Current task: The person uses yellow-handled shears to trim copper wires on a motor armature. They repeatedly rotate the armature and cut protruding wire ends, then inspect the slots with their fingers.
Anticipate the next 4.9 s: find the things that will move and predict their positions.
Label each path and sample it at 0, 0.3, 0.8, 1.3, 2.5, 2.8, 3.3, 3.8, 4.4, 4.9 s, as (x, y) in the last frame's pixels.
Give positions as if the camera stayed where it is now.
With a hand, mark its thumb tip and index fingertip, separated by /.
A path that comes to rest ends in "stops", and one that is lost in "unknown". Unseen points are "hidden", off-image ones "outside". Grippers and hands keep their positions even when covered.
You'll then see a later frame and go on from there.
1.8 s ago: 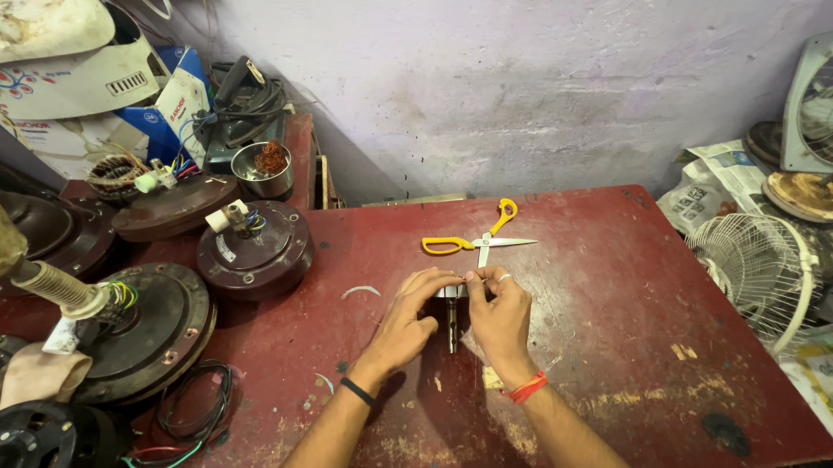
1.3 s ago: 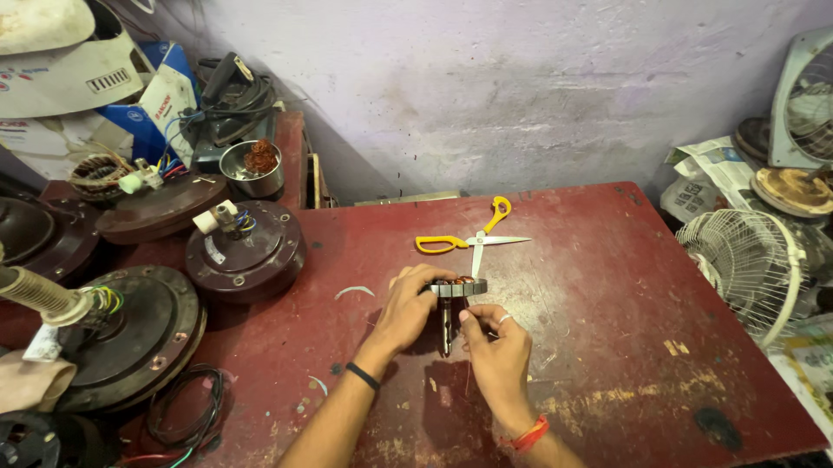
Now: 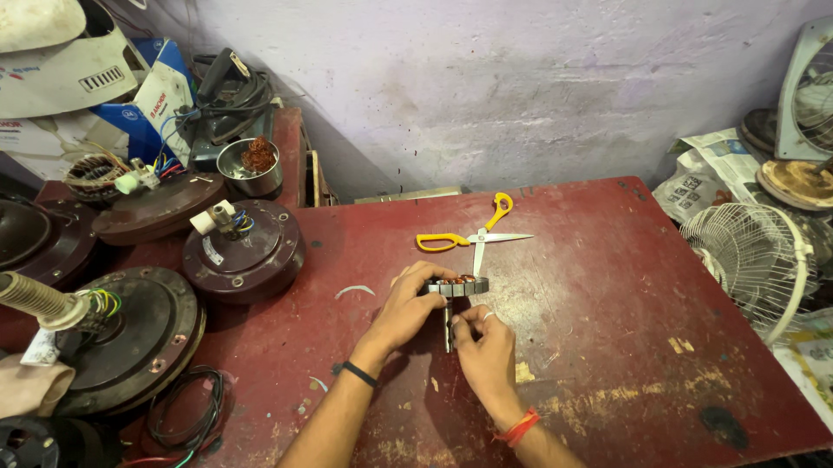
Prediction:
left hand: (441, 300)/(451, 278) (449, 307)/(451, 278) (452, 302)/(453, 280) (458, 310)/(447, 284) (431, 309)/(444, 277) (429, 310)/(444, 277) (448, 305)/(446, 280) (439, 302)/(443, 279) stops
right hand: (457, 317)/(458, 322) (452, 342)/(456, 349) (422, 415)/(428, 411) (431, 393)/(442, 398) (457, 274)/(457, 276) (457, 281)/(459, 276) (459, 323)/(458, 321) (458, 361)/(453, 353) (464, 305)/(463, 275) (460, 301)/(466, 279)

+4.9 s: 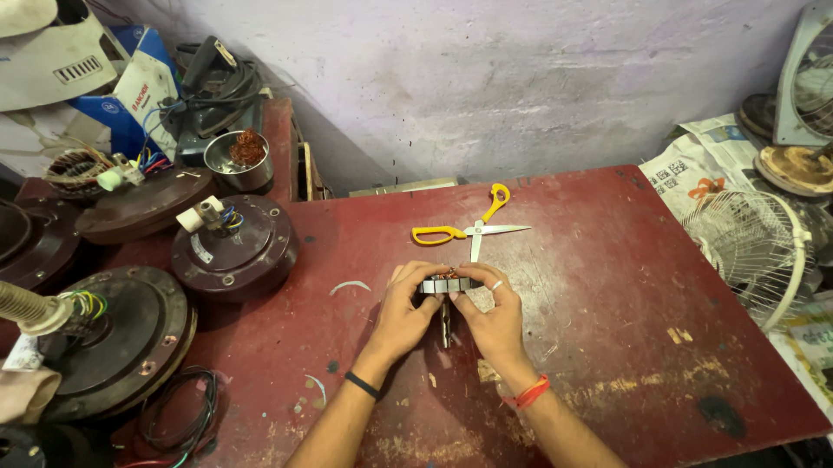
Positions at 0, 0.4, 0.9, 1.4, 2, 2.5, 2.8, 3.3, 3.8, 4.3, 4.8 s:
copper-wound motor armature with shaft: (445, 287) (447, 288) (447, 288) (448, 286) (455, 279) (461, 280) (460, 283) (454, 282) (449, 283) (447, 281) (453, 277)
left hand: (433, 299)/(445, 271) (433, 296)/(441, 269) (439, 296)/(443, 273) (442, 294)/(433, 272) (452, 288)/(433, 267) (455, 291)/(442, 272) (454, 292)/(450, 270) (449, 293)/(444, 273) (446, 291)/(441, 274) (432, 302)/(441, 273) (450, 298)/(444, 269)
right hand: (455, 295)/(461, 272) (457, 296)/(460, 278) (454, 296)/(459, 277) (463, 293)/(458, 276) (459, 265)/(455, 264) (463, 268)/(466, 267) (466, 267)/(464, 267) (462, 297)/(455, 269) (446, 294)/(454, 269) (455, 311)/(463, 295) (447, 315)/(441, 320)

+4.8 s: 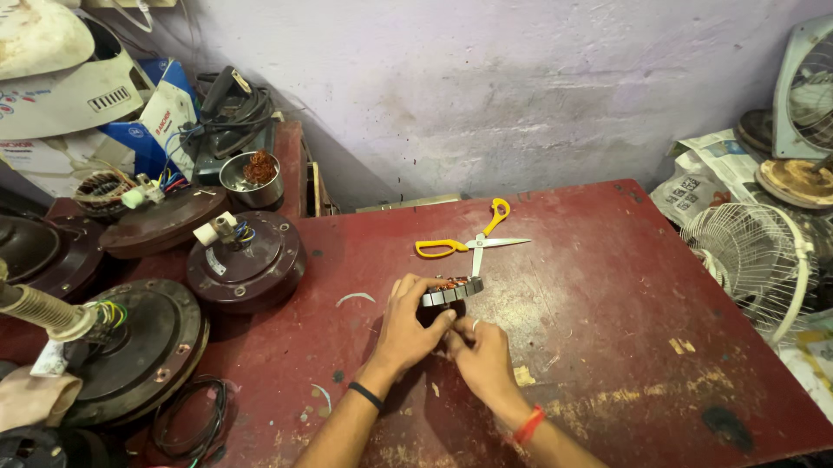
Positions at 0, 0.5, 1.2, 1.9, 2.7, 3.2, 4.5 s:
left hand: (448, 314)/(443, 285) (444, 317)/(445, 286) (434, 325)/(435, 267) (450, 313)/(447, 284) (442, 311)/(441, 285) (446, 312)/(443, 284) (434, 324)/(447, 282)
right hand: (447, 331)/(441, 336) (451, 374)/(454, 393) (449, 275)/(451, 273) (472, 314)/(471, 311) (462, 331)/(463, 333) (465, 374)/(464, 376) (473, 275)/(472, 275)

